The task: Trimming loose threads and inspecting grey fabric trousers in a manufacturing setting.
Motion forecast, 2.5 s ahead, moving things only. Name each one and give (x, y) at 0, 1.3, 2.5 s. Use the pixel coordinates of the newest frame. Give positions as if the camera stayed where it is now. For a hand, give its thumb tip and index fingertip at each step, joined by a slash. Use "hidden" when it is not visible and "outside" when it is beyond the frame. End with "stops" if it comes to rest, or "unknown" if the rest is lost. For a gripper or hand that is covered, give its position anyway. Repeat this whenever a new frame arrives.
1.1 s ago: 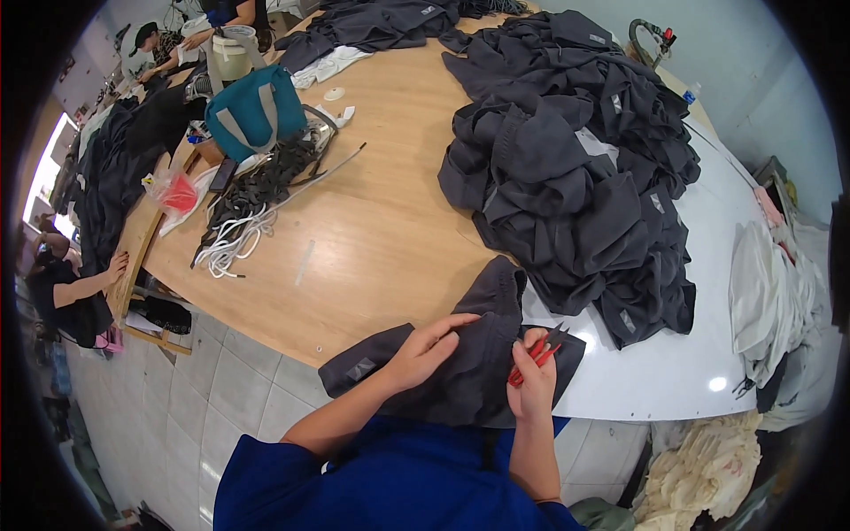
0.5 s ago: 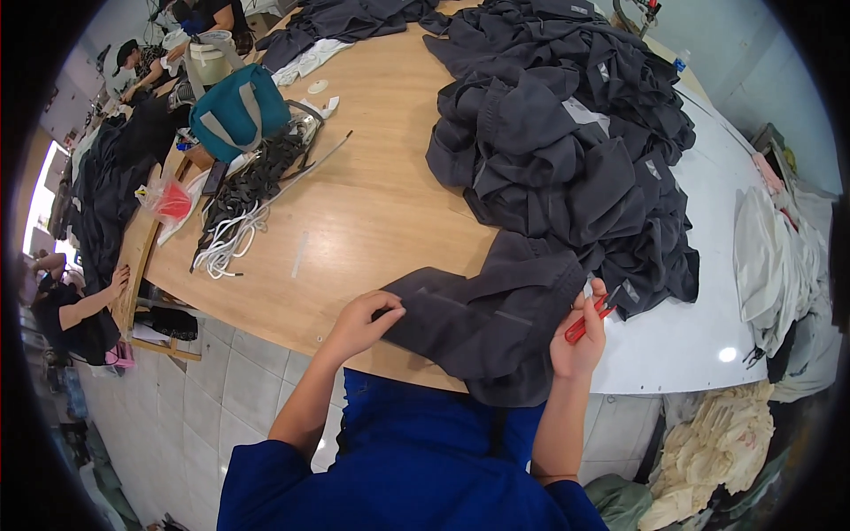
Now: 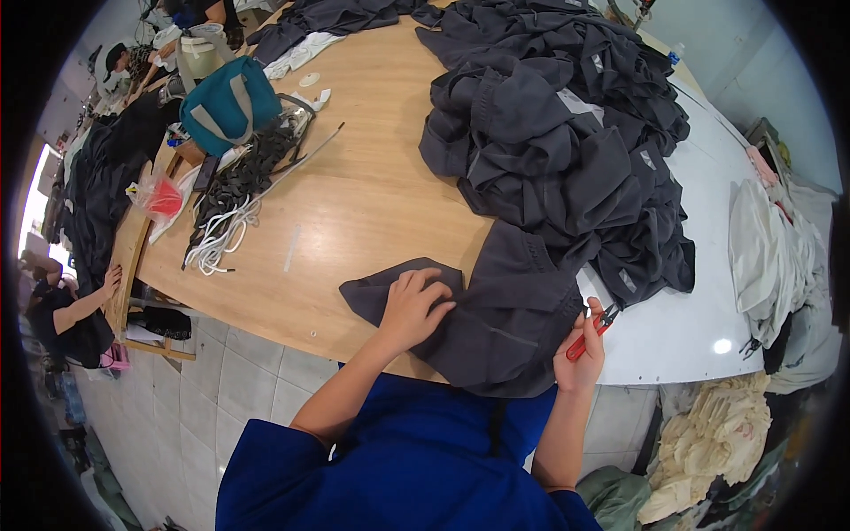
grey fabric shorts: (489, 316) (440, 310) (474, 314)
red-handled thread snips: (592, 332) (554, 313) (542, 321)
left hand: (448, 302)/(441, 291) (324, 269)/(351, 262) (413, 299)/(428, 278)
right hand: (592, 317)/(591, 297) (556, 302)/(548, 287) (535, 309)/(529, 312)

